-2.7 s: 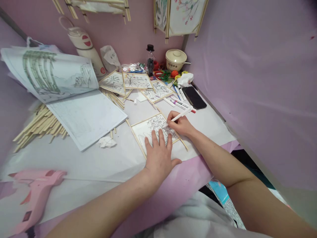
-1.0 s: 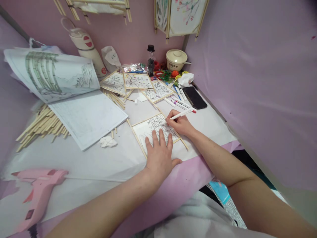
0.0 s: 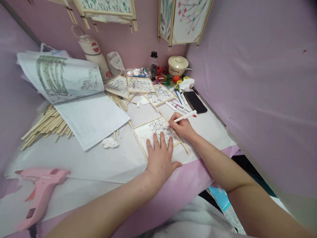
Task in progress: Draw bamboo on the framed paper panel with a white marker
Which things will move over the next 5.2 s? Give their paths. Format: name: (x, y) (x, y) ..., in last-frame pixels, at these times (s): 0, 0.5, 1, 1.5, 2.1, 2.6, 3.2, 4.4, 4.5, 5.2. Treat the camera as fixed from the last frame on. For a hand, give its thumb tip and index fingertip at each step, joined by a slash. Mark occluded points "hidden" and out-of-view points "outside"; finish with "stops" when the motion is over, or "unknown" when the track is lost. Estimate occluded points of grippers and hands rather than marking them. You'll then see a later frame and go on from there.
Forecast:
white marker: (182, 118) (177, 120) stops
right hand: (169, 122)/(172, 124) (168, 122)/(169, 125) (167, 124)/(168, 126) (168, 125)/(168, 127) (168, 125)/(169, 127) (169, 126)/(170, 128) (169, 126)/(170, 128) (166, 123)/(166, 124) stops

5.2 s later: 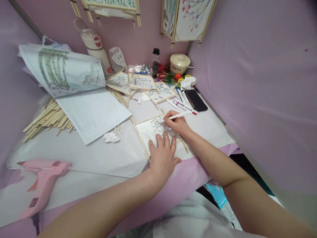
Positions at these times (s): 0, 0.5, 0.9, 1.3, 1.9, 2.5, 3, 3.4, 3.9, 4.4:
white marker: (176, 116) (176, 116) (175, 117) (175, 117) (176, 117) (182, 124) stops
right hand: (165, 119)/(166, 121) (166, 120)/(165, 121) (167, 120)/(166, 122) (167, 121)/(167, 122) (169, 120)/(169, 122) (173, 127)/(173, 129) (174, 128)/(174, 130) (174, 128)/(174, 130) (175, 130)/(175, 132) (176, 130)/(176, 132)

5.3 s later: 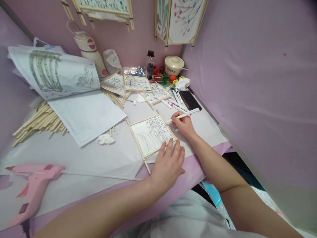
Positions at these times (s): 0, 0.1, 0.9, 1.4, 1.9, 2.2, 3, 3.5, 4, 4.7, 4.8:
white marker: (183, 116) (183, 115) (176, 111) (176, 111) (176, 111) (176, 111) (176, 111) (176, 111) (176, 111) (179, 112) (179, 112)
left hand: (184, 169)/(183, 147) (185, 170)/(183, 145) (182, 164)/(172, 137) unknown
right hand: (172, 118)/(173, 120) (172, 118)/(172, 120) (167, 117)/(167, 118) (168, 117)/(168, 118) (167, 116)/(167, 118) (169, 117)/(168, 118) (167, 115)/(166, 116) (167, 115)/(167, 117) (167, 115)/(167, 117) (169, 111)/(168, 111) (169, 112)/(167, 111)

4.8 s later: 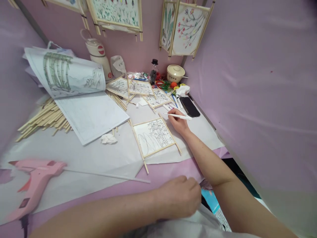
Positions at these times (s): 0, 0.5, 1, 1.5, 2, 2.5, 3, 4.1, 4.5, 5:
white marker: (179, 116) (180, 117) (172, 122) (169, 123) (169, 124) (169, 124) stops
left hand: (197, 200)/(194, 195) (186, 176)/(183, 161) unknown
right hand: (170, 116)/(169, 115) (168, 121)/(169, 122) (160, 128)/(162, 129) (161, 128)/(162, 129) (161, 129)/(162, 130) (162, 130)/(163, 130) (162, 132)/(164, 132) stops

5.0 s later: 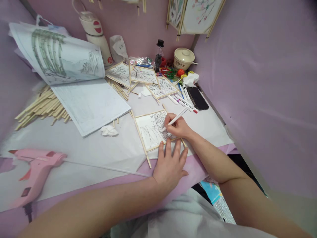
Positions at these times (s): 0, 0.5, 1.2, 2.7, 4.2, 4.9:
white marker: (175, 120) (175, 120) (172, 122) (180, 125) (172, 124) (172, 125)
right hand: (168, 127)/(168, 127) (169, 127)/(169, 127) (167, 118)/(163, 111) (163, 127)/(164, 127) (162, 131)/(161, 133) (163, 131)/(163, 133)

